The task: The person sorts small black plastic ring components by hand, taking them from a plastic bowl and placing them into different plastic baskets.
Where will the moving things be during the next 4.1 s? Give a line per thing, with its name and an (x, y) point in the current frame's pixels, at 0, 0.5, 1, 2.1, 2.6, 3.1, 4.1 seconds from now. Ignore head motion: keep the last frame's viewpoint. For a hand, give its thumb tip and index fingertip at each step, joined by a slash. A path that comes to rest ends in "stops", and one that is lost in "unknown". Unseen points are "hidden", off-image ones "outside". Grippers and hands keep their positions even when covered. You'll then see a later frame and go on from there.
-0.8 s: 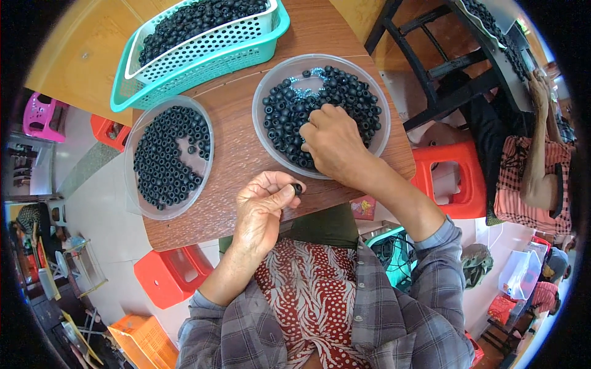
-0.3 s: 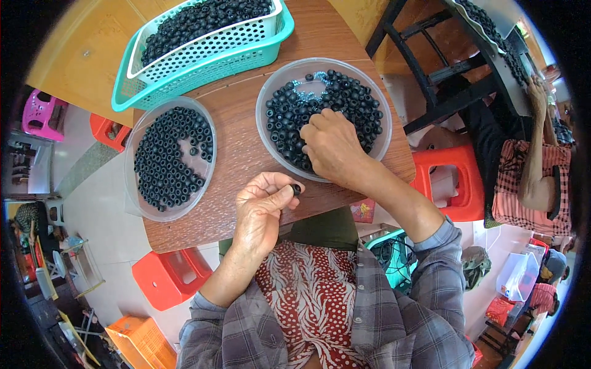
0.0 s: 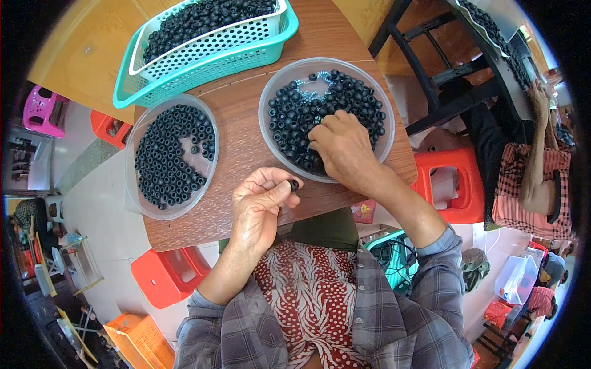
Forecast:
black plastic ring: (293, 185) (296, 186) (291, 172) hidden hidden hidden hidden
small bluish metal insert: hidden hidden (319, 139) (328, 131) (328, 118) (336, 116) (330, 116)
left hand: (286, 185)/(286, 180) (289, 184)/(289, 180) (285, 171)/(287, 163) (326, 136)/(324, 130) (324, 124)/(319, 119) (317, 112)/(314, 102) (326, 113)/(320, 106)
right hand: (317, 147)/(319, 144) (309, 153)/(313, 148) (325, 147)/(328, 144) (332, 130)/(333, 136) (335, 118)/(334, 125) (341, 109)/(340, 124) (336, 113)/(338, 116)

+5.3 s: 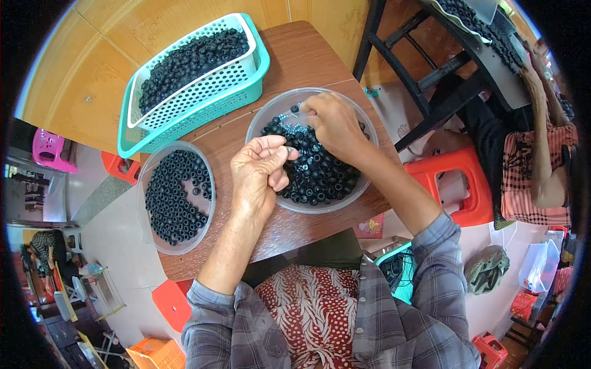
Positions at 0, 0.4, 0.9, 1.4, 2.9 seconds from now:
small bluish metal insert: (289, 150) (299, 151) (312, 152) (303, 169) hidden
left hand: (281, 148)/(278, 141) (290, 161)/(292, 157) (275, 162)/(293, 166) (272, 183)/(284, 170) (286, 203)/(273, 184)
right hand: (307, 118)/(308, 113) (302, 166)/(304, 165) (317, 156)/(318, 155) (312, 169)/(311, 170) (289, 194)/(295, 193)

